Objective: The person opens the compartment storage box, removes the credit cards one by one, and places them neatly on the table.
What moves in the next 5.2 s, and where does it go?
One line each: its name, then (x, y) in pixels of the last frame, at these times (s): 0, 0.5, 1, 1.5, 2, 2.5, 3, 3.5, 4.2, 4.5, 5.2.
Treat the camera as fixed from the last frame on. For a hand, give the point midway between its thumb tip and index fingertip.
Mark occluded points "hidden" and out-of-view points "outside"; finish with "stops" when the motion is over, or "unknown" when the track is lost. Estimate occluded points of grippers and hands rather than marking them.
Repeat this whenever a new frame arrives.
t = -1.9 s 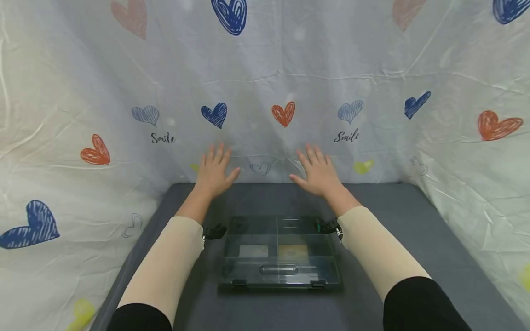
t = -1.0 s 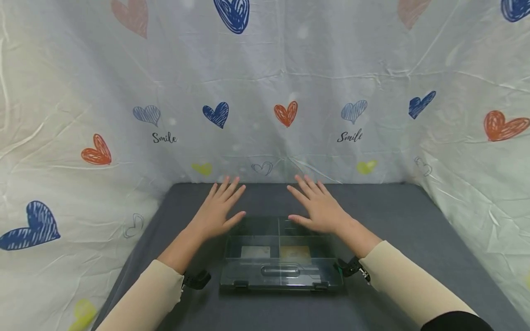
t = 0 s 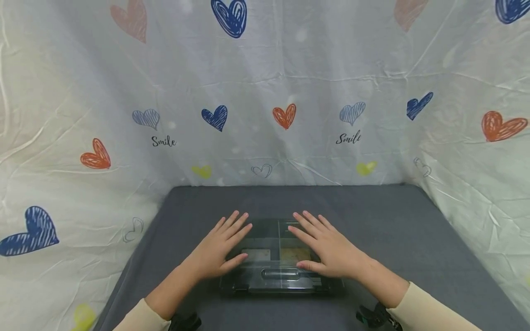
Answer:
left hand: (248, 240) (249, 265) (246, 282) (240, 292) (240, 292) (242, 292) (239, 299) (241, 280) (234, 274) stops
right hand: (291, 246) (294, 271) (305, 285) (323, 295) (322, 293) (322, 301) (322, 303) (318, 280) (330, 275) (328, 277) (328, 282)

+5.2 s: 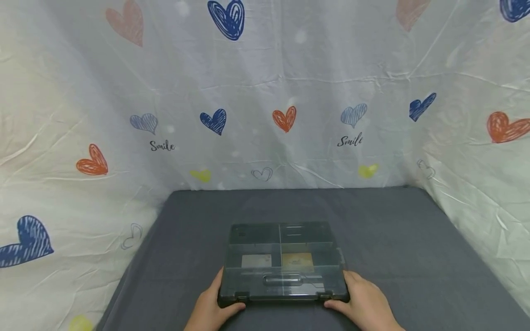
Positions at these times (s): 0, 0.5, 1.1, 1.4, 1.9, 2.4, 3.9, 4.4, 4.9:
dark translucent compartment storage box: (283, 261) (283, 261) (282, 261) (282, 260) (283, 260) (284, 258) (281, 250) stops
left hand: (235, 283) (228, 285) (229, 286) (226, 280) (223, 261) (223, 239) (224, 206) (226, 200) (229, 195)
right hand: (331, 289) (336, 293) (337, 295) (339, 288) (342, 268) (339, 245) (328, 199) (323, 196) (316, 196)

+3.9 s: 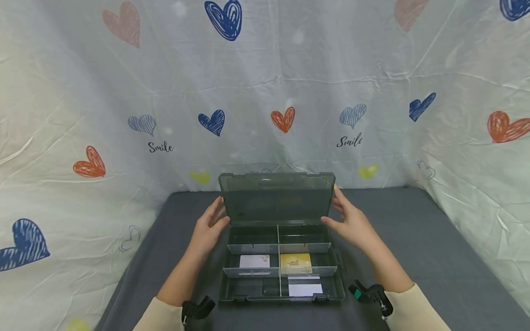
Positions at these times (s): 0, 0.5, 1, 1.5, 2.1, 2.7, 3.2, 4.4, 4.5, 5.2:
left hand: (223, 207) (224, 202) (227, 197) (233, 200) (235, 203) (235, 207) (225, 225) (227, 276) stops
right hand: (327, 200) (322, 197) (315, 197) (312, 200) (310, 203) (313, 205) (319, 218) (313, 257) (312, 257) (307, 265)

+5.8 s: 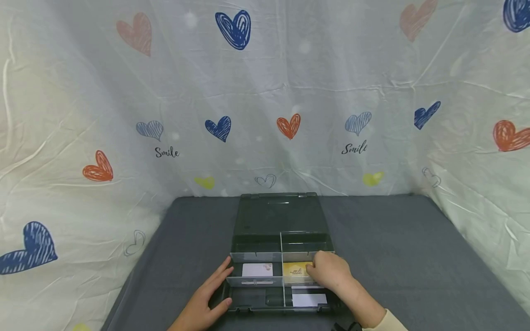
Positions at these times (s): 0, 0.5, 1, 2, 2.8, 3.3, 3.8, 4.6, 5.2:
yellow credit card: (298, 271) (297, 269) (295, 267) (312, 251) (338, 243) (352, 241) (364, 243) (365, 259) (363, 261)
right hand: (312, 273) (306, 267) (302, 263) (324, 245) (352, 238) (366, 236) (377, 239) (377, 253) (374, 258)

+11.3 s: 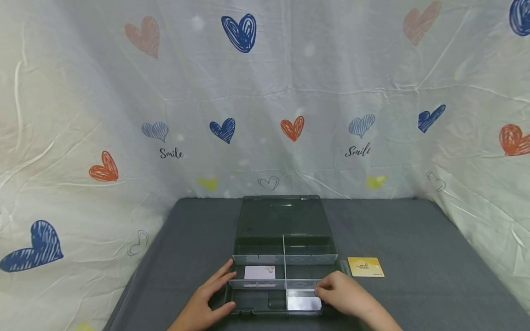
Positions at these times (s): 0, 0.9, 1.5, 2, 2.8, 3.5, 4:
white card with black magnetic stripe: (303, 300) (301, 296) (298, 295) (303, 292) (321, 268) (351, 250) (370, 245)
right hand: (313, 294) (310, 288) (301, 290) (310, 286) (335, 263) (365, 246) (381, 242)

